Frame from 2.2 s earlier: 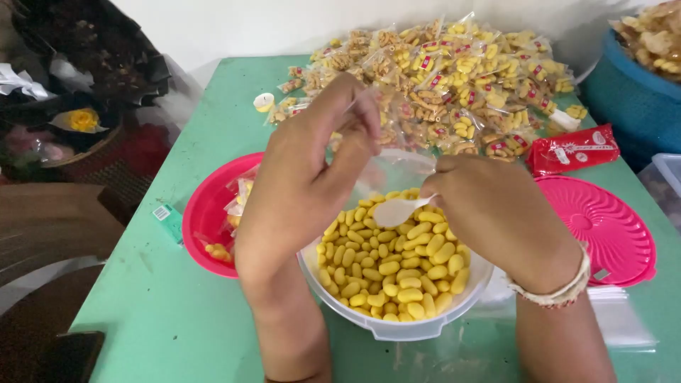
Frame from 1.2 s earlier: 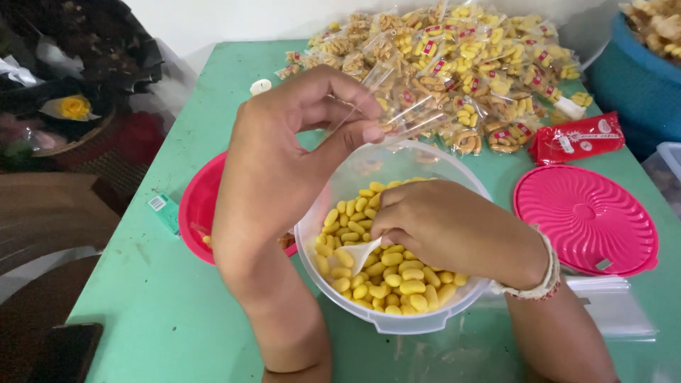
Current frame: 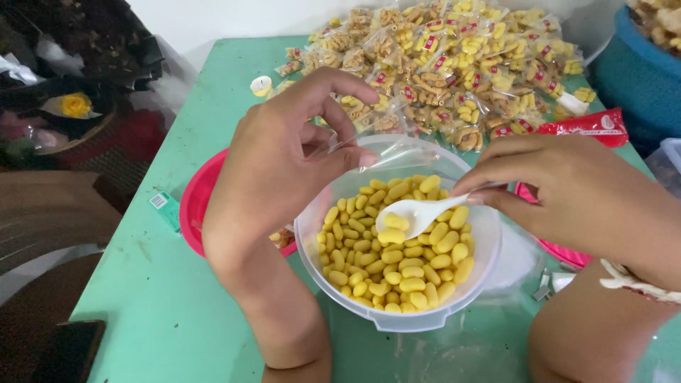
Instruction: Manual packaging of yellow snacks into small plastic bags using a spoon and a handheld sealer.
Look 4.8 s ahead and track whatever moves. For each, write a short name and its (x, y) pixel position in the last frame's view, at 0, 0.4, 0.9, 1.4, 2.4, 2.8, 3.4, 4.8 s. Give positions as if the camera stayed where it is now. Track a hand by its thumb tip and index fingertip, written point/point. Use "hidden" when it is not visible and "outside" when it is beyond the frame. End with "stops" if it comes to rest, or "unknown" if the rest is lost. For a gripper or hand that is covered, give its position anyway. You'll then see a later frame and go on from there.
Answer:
white plastic spoon: (434, 209) (453, 192) (481, 158) (484, 159) (454, 162) (462, 139) (487, 135) (524, 104)
small clear plastic bag: (383, 144) (378, 149) (385, 166) (387, 161) (405, 172) (402, 164) (405, 158) (385, 128)
left hand: (372, 158)/(371, 106) (362, 165)/(366, 113) (366, 185)/(380, 135) (366, 177)/(384, 125) (392, 184)/(407, 123) (392, 179)/(402, 123) (380, 168)/(394, 118) (371, 143)/(383, 114)
right hand: (476, 202)/(456, 196) (497, 186)/(475, 179) (535, 149)/(514, 141) (542, 148)/(515, 141) (509, 164)/(488, 140) (519, 139)/(505, 119) (547, 130)/(531, 112) (581, 107)/(567, 88)

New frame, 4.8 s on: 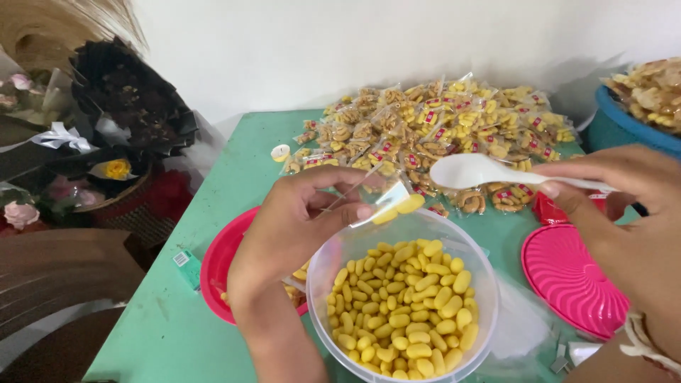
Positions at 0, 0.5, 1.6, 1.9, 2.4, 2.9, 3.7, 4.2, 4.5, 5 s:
white plastic spoon: (502, 174) (461, 202) (441, 206) (435, 211) (383, 275) (386, 279) (369, 302) (378, 259) (388, 244) (453, 198)
small clear plastic bag: (383, 196) (374, 169) (341, 155) (322, 153) (310, 175) (332, 183) (342, 187) (297, 170) (300, 156) (358, 172)
left hand: (371, 208)/(381, 185) (350, 168)/(357, 152) (353, 163)/(349, 133) (328, 151)/(337, 139) (343, 160)/(339, 155) (361, 168)/(342, 118) (361, 163)/(341, 120) (282, 133)/(263, 102) (317, 162)/(260, 102) (366, 189)/(364, 139)
right hand: (549, 178)/(537, 162) (505, 207)/(489, 191) (483, 210)/(464, 194) (473, 212)/(459, 200) (429, 270)/(395, 272) (442, 271)/(400, 271) (394, 281)/(376, 294) (416, 244)/(393, 248) (435, 230)/(406, 229) (507, 191)/(481, 185)

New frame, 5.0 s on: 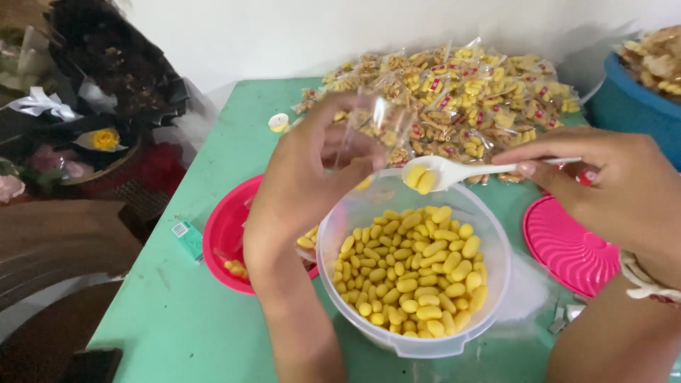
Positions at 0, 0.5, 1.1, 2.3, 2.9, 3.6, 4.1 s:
white plastic spoon: (468, 170) (496, 155) (491, 152) (408, 271) stops
small clear plastic bag: (372, 140) (399, 182) (404, 185) (388, 133) (414, 165) (407, 171) (403, 172)
left hand: (381, 159)/(379, 105) (394, 210)/(409, 140) (408, 212)/(408, 109) (398, 159)/(377, 71) (427, 188)/(419, 126) (433, 170)/(437, 143) (420, 162)/(420, 157)
right hand: (523, 164)/(496, 158) (553, 150)/(521, 144) (553, 155)/(520, 141) (412, 214)/(409, 170) (427, 169)/(442, 149) (421, 165)/(440, 160) (414, 169)/(425, 167)

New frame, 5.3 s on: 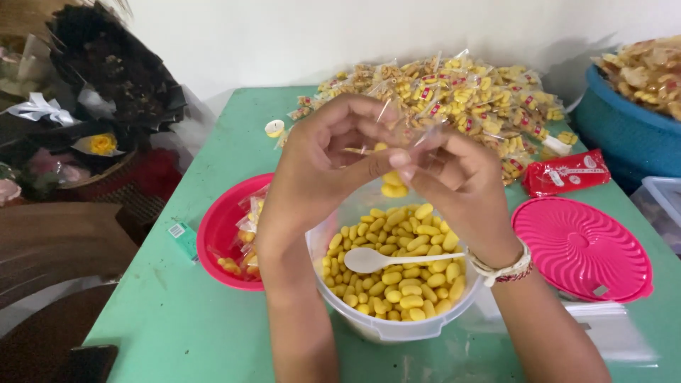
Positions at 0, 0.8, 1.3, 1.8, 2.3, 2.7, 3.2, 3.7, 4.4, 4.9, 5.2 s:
small clear plastic bag: (399, 154) (410, 144) (408, 149) (411, 147) (412, 145) (406, 129) (415, 134) (403, 147) (405, 150) (410, 164) (416, 176)
left hand: (407, 157)/(392, 121) (408, 157)/(392, 114) (396, 152)/(383, 125) (405, 160)/(396, 125) (405, 159)/(403, 126) (395, 144)/(392, 123) (414, 158)/(405, 124) (399, 153)/(399, 151) (400, 152)/(411, 128) (387, 136)/(412, 121) (388, 141)/(419, 138)
right hand: (398, 165)/(413, 164) (415, 154)/(421, 146) (415, 158)/(422, 148) (415, 157)/(428, 140) (419, 157)/(435, 147) (432, 143)/(436, 128) (430, 140)/(438, 137) (425, 148)/(428, 139) (431, 134)/(427, 133) (437, 139)/(434, 122) (444, 143)/(440, 136)

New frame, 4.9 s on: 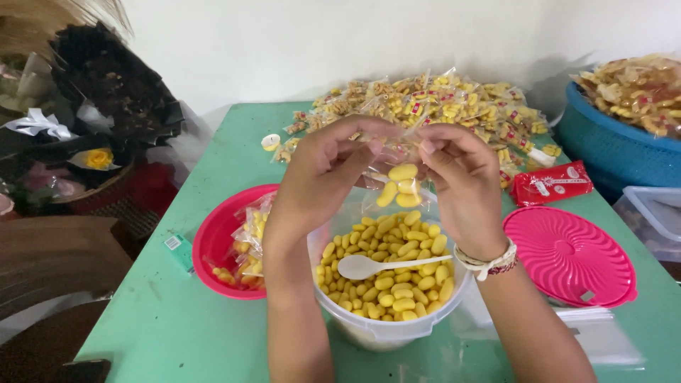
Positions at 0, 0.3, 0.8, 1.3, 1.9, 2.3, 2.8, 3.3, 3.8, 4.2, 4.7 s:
small clear plastic bag: (400, 172) (405, 183) (407, 181) (392, 171) (398, 178) (394, 178) (393, 178) (387, 180) (380, 186) (388, 189) (385, 189)
left hand: (377, 146)/(400, 132) (379, 150)/(407, 147) (398, 163)/(406, 150) (378, 142)/(392, 135) (382, 151)/(395, 142) (377, 147)/(388, 138) (376, 150)/(389, 135) (368, 146)/(385, 139) (352, 154)/(377, 154) (367, 163)/(391, 154) (385, 166)/(386, 154)
right hand: (424, 148)/(421, 133) (431, 152)/(427, 146) (430, 151)/(424, 144) (410, 146)/(408, 132) (419, 143)/(417, 135) (408, 149)/(406, 136) (411, 151)/(412, 136) (430, 148)/(416, 145) (401, 161)/(402, 152) (405, 154)/(402, 144) (417, 176)/(413, 146)

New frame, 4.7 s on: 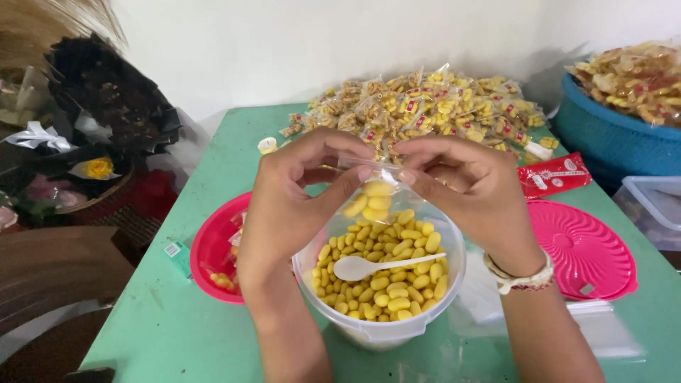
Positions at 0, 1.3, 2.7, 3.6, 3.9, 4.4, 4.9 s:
small clear plastic bag: (372, 191) (361, 189) (379, 204) (383, 208) (380, 210) (408, 176) (398, 163)
teal handheld stapler: hidden hidden (450, 209) (457, 200) (451, 208) (487, 177) (527, 167)
left hand: (370, 169)/(370, 157) (396, 179)/(389, 145) (421, 202)/(420, 132) (444, 226)/(431, 147) (440, 228)/(416, 162) (415, 202)/(427, 136) (411, 189)/(401, 115)
right hand: (405, 177)/(400, 147) (447, 209)/(448, 203) (415, 237)/(430, 179) (428, 212)/(443, 186) (423, 219)/(434, 196) (478, 173)/(483, 168) (473, 179)/(481, 156)

